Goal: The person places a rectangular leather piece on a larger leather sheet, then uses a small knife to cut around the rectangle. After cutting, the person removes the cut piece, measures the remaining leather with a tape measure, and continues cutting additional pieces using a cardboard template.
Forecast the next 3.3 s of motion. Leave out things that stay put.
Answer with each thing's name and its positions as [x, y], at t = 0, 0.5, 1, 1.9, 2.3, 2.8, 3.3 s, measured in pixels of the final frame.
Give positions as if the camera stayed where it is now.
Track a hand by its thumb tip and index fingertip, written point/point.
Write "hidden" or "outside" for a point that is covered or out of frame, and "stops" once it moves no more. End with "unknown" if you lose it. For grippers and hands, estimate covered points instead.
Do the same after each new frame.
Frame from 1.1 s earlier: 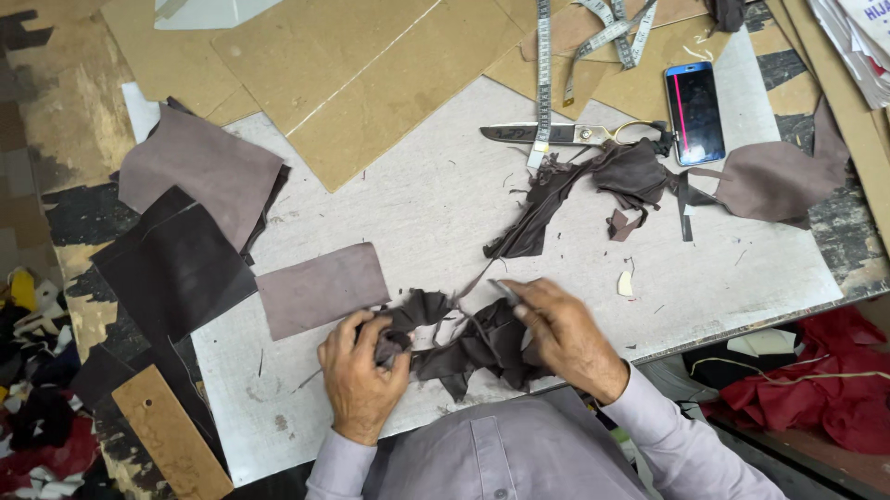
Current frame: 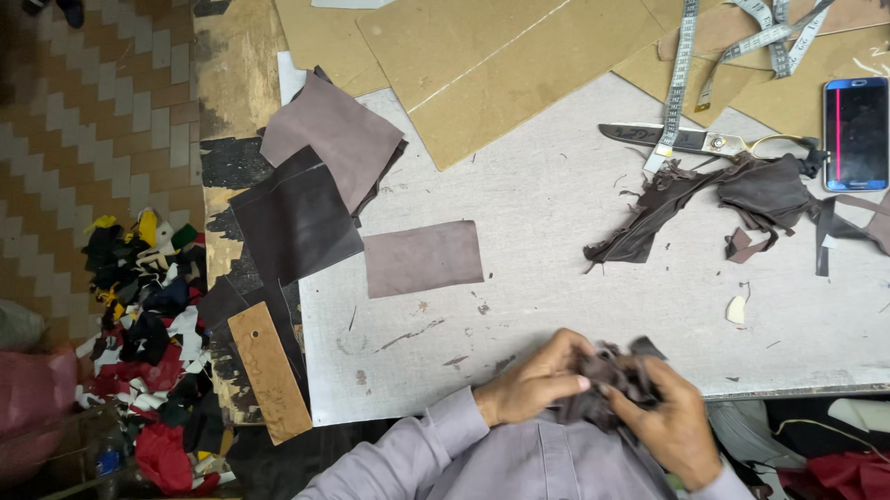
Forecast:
rectangular mauve leather piece: [423, 258] [429, 255] [418, 243] [356, 201] stops
long ragged dark leather strip: [695, 194] [695, 194] [695, 194] [567, 257] [555, 254] [585, 264] [696, 412]
small metal knife: hidden hidden hidden [557, 360] [634, 192] [684, 304] [740, 431]
left hand: [588, 384]/[599, 357] [442, 249]/[433, 207] [410, 237]/[396, 234] [549, 290]/[556, 271] [528, 280]/[525, 281] [474, 262]/[456, 261] [563, 314]/[571, 294]

